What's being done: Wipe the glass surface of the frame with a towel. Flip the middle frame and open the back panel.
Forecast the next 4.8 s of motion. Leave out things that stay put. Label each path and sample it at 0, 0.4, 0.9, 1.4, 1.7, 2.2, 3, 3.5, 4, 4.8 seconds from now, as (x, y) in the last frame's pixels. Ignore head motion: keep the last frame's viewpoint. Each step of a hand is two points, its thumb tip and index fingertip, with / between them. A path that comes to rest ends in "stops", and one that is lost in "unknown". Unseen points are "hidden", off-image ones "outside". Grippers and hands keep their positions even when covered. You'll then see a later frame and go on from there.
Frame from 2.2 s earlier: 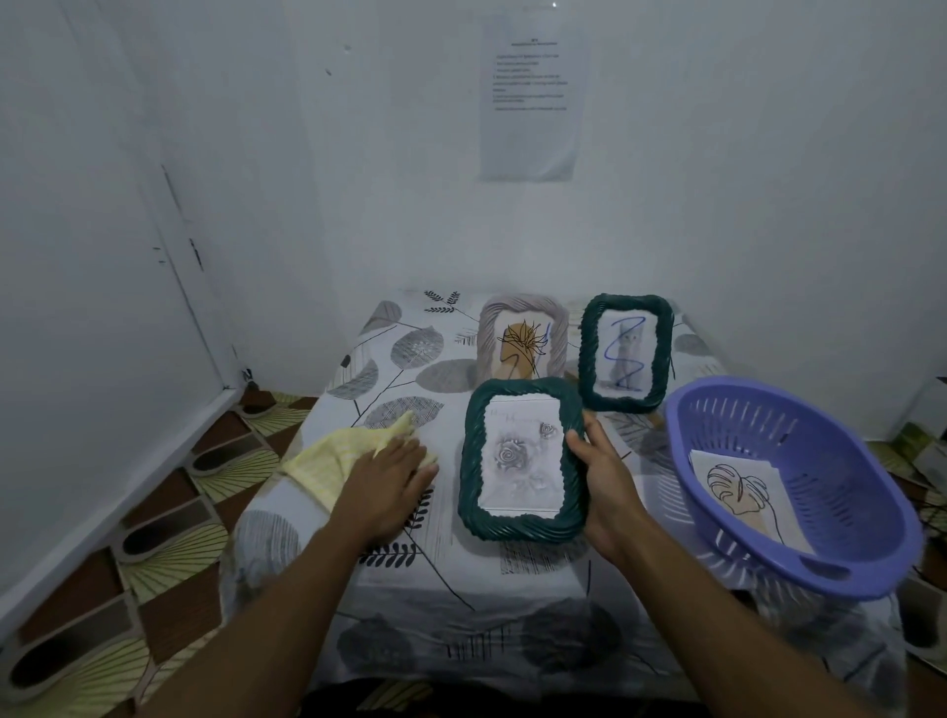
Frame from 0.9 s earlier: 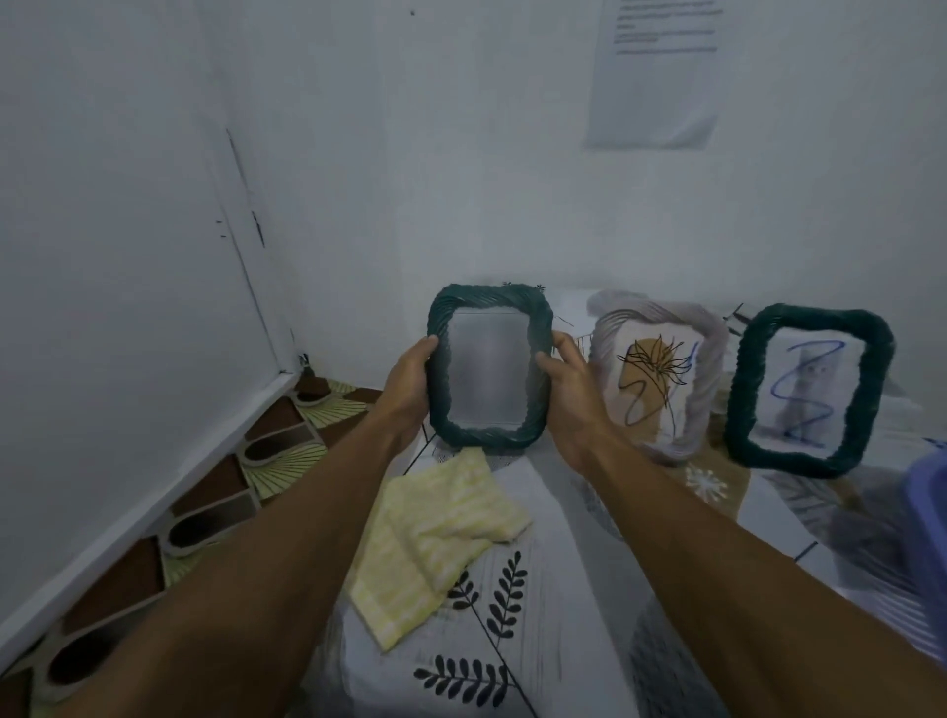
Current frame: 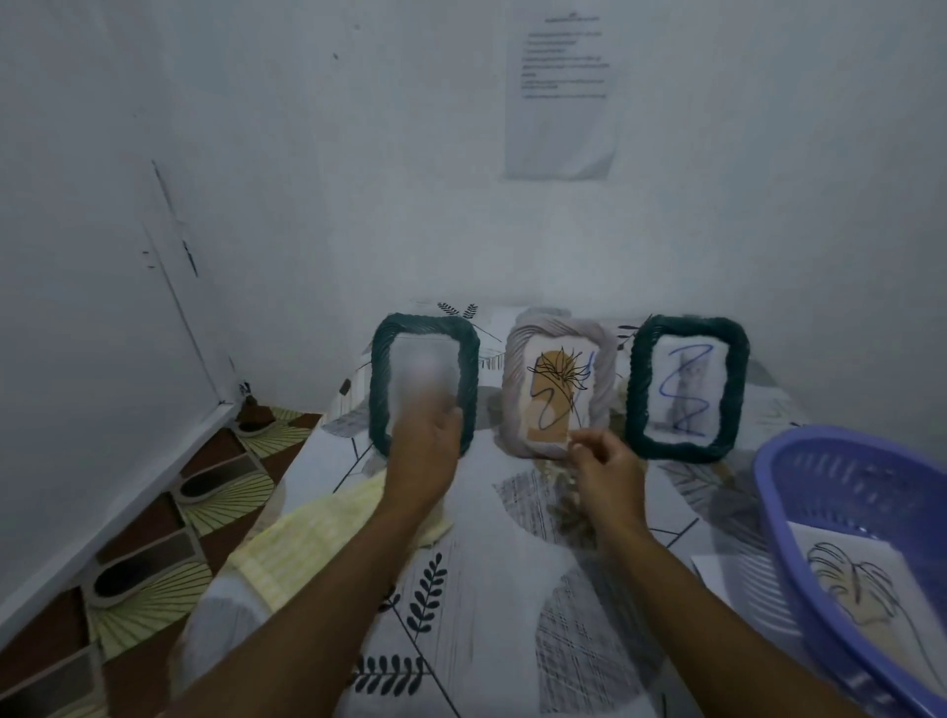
gray picture frame: (558, 386) (558, 386) (566, 454) (621, 534) (639, 556) (588, 585) (593, 618) (610, 580) (573, 498) (599, 483)
brown cardboard back panel: hidden hidden hidden hidden hidden (581, 577) (585, 614) (604, 575) (568, 493) (590, 479)
orange spiky plant painting: (558, 389) (560, 388) (567, 455) hidden hidden hidden hidden hidden hidden hidden
left hand: (456, 409)/(456, 402) (524, 431)/(502, 404) (509, 457)/(531, 463) (596, 541)/(600, 564) (611, 538)/(644, 529) (536, 541)/(523, 503) (541, 492)/(548, 510) (562, 525)/(572, 504) (525, 483)/(518, 446) (543, 523)/(537, 471)
right hand: (577, 444)/(566, 434) (602, 430)/(608, 404) (624, 505)/(613, 462) (622, 494)/(605, 483) (613, 479)/(616, 470) (658, 523)/(641, 509) (634, 523)/(616, 519) (656, 486)/(640, 497) (618, 539)/(603, 515) (638, 536)/(625, 498)

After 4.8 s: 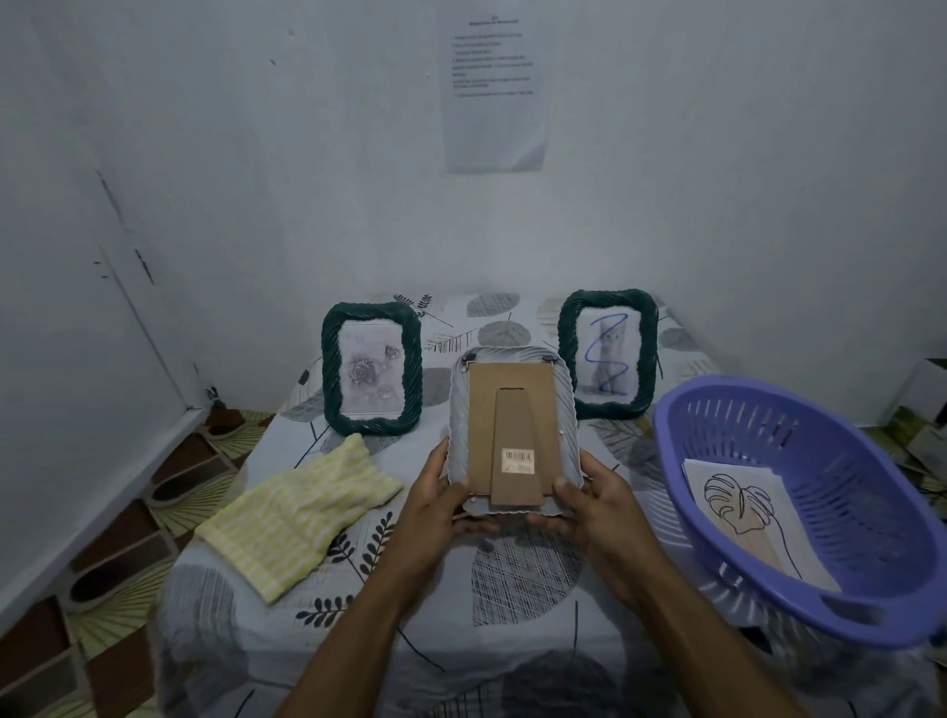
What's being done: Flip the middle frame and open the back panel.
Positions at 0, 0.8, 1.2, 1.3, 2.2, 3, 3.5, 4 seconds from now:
gray picture frame: (512, 431) (513, 500) (533, 520) (533, 521) (535, 544) stops
brown cardboard back panel: (512, 432) (513, 497) (532, 514) (532, 515) (536, 499) (434, 509) (432, 512) (422, 513)
left hand: (471, 471)/(467, 430) (466, 480)/(473, 463) (477, 491)/(459, 514) (484, 491)/(484, 503) (509, 472)/(513, 472) (414, 498)/(415, 491) (427, 516)/(426, 503) (428, 520)/(421, 511)
right hand: (553, 476)/(543, 446) (568, 510)/(550, 519) (594, 496)/(601, 527) (590, 501)/(594, 523) (556, 486)/(544, 483) (574, 509)/(558, 493) (593, 506)/(574, 497) (599, 519)/(583, 497)

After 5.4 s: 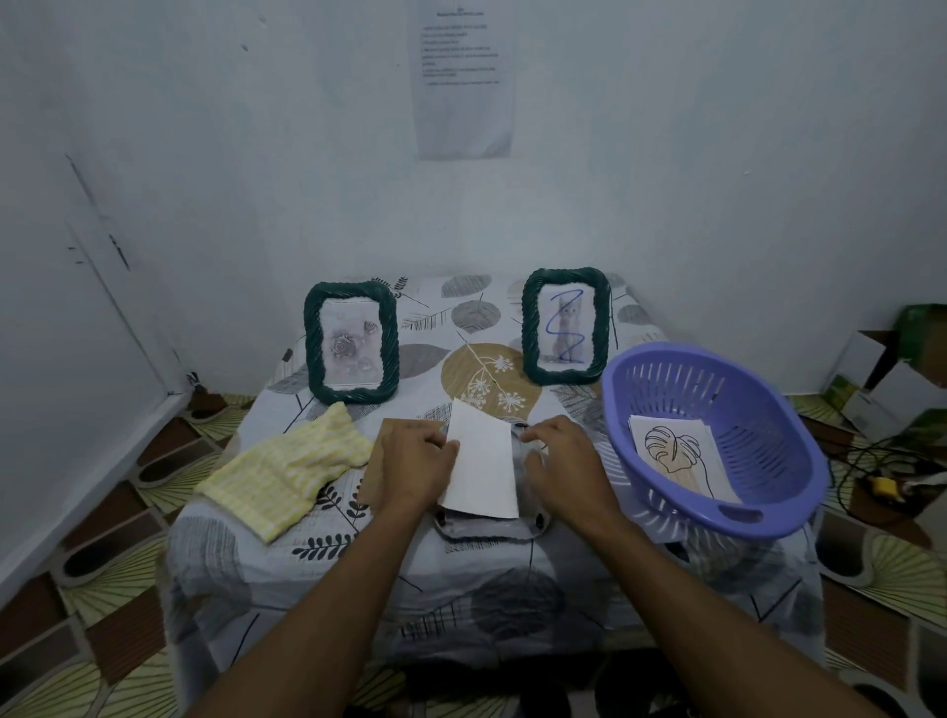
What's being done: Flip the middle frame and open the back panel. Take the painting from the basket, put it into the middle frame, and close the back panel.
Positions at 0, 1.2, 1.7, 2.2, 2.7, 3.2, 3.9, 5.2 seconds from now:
orange spiky plant painting: (481, 460) (621, 503) (630, 512) stops
monstera leaf painting: (679, 457) (679, 457) (679, 457) (679, 457) (656, 440) (645, 439) (673, 428) (490, 474)
left hand: (454, 443)/(455, 458) (566, 472)/(569, 459) (545, 432)/(559, 434) (576, 414)/(579, 413) (602, 429)/(600, 419) (604, 429)/(605, 418) (602, 418)/(606, 418) (467, 458)/(460, 447)
right hand: (533, 448)/(521, 433) (633, 466)/(640, 470) (629, 460)/(634, 446) (667, 449)/(684, 449) (642, 462)/(663, 454) (637, 458)/(653, 453) (669, 391)/(661, 390) (511, 462)/(513, 445)

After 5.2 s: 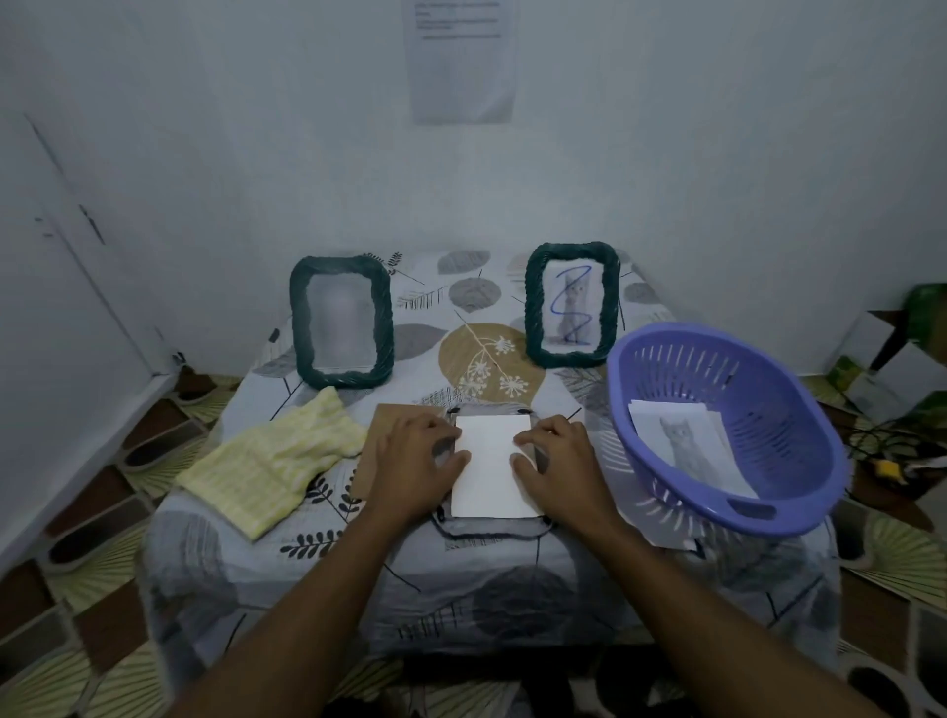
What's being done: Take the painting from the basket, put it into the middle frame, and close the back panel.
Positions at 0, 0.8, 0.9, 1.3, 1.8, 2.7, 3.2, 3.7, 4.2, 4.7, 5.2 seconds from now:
brown cardboard back panel: (388, 441) (388, 441) (388, 441) (400, 451) (398, 449) (490, 464) stops
left hand: (468, 448)/(461, 435) (464, 448)/(457, 433) (464, 448)/(456, 435) (408, 436)/(383, 420) (394, 426)/(366, 385) (464, 434)/(461, 439) (467, 469)/(459, 439) (463, 459)/(460, 442) (464, 424)/(458, 401) (464, 427)/(459, 410) (459, 470)/(458, 448)
right hand: (515, 452)/(517, 433) (514, 453)/(512, 435) (513, 454)/(513, 435) (521, 446)/(517, 429) (543, 438)/(526, 434) (533, 450)/(525, 436) (523, 450)/(525, 433) (525, 453)/(524, 439) (517, 425)/(519, 404) (518, 428)/(517, 408) (525, 464)/(517, 439)

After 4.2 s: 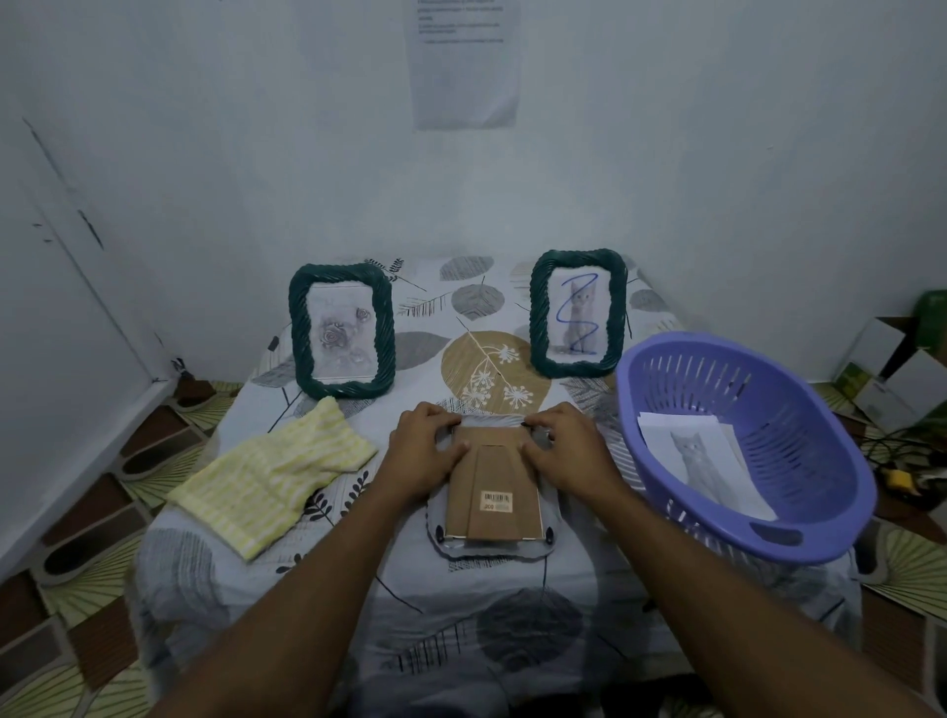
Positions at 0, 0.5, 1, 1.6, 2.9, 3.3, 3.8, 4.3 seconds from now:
gray picture frame: (493, 487) (493, 487) (493, 487) (493, 487) (484, 486) (485, 475) (486, 413) (479, 437)
left hand: (468, 437)/(461, 412) (468, 440)/(462, 422) (462, 487)/(461, 462) (447, 542)/(445, 529) (438, 474)/(435, 486) (504, 493)/(455, 478) (471, 430)/(459, 464) (408, 447)/(438, 443)
right hand: (522, 439)/(524, 416) (523, 442)/(522, 421) (531, 480)/(523, 454) (548, 548)/(548, 538) (542, 471)/(541, 449) (540, 483)/(537, 462) (538, 430)/(505, 399) (528, 448)/(528, 416)

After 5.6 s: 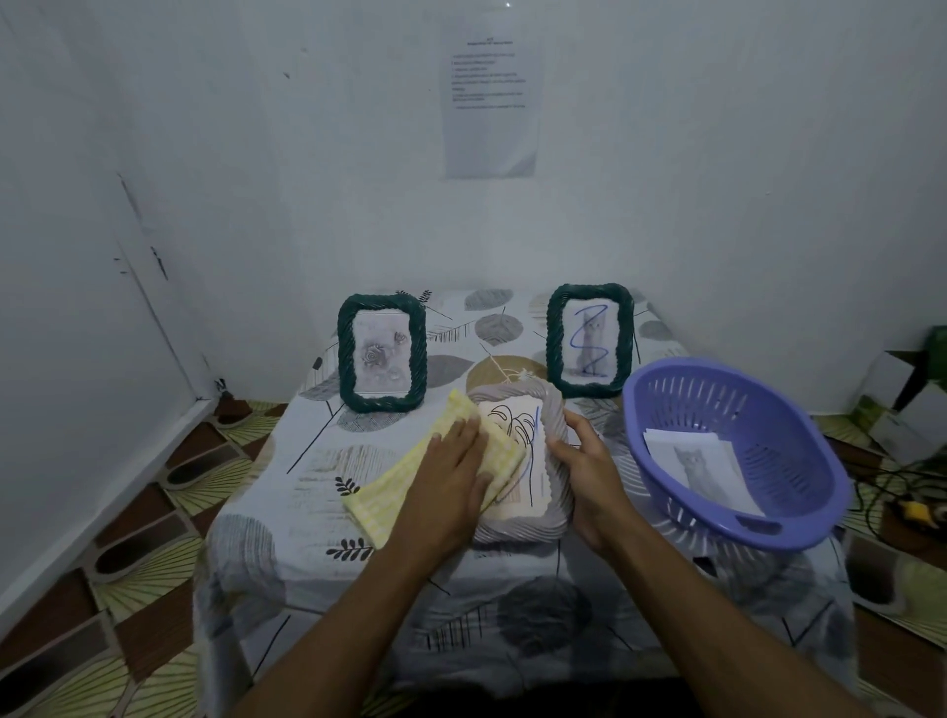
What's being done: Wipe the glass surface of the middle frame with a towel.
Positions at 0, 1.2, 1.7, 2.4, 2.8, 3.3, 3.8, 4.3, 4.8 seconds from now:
gray picture frame: (516, 456) (510, 470) (509, 454) (512, 456) (519, 464) (521, 465) (521, 480) (517, 456) (517, 463)
yellow checked towel: (434, 466) (485, 435) (475, 442) (486, 463) (499, 468) (504, 470) (507, 467) (483, 503) (461, 486)
monstera leaf painting: (519, 453) (516, 483) (516, 454) (515, 441) (537, 432) (541, 427) (532, 435) (523, 443) (518, 454)
left hand: (490, 470)/(484, 430) (493, 471)/(522, 432) (476, 480)/(506, 449) (526, 501)/(542, 454) (545, 538)/(544, 452) (551, 534)/(552, 452) (543, 506)/(541, 437) (492, 496)/(507, 445) (466, 425)/(438, 404)
right hand: (550, 440)/(543, 411) (557, 438)/(534, 425) (559, 421)/(537, 412) (566, 421)/(544, 410) (574, 432)/(551, 421) (572, 428)/(551, 421) (566, 437)/(545, 427) (571, 424)/(552, 415) (567, 429)/(546, 422)

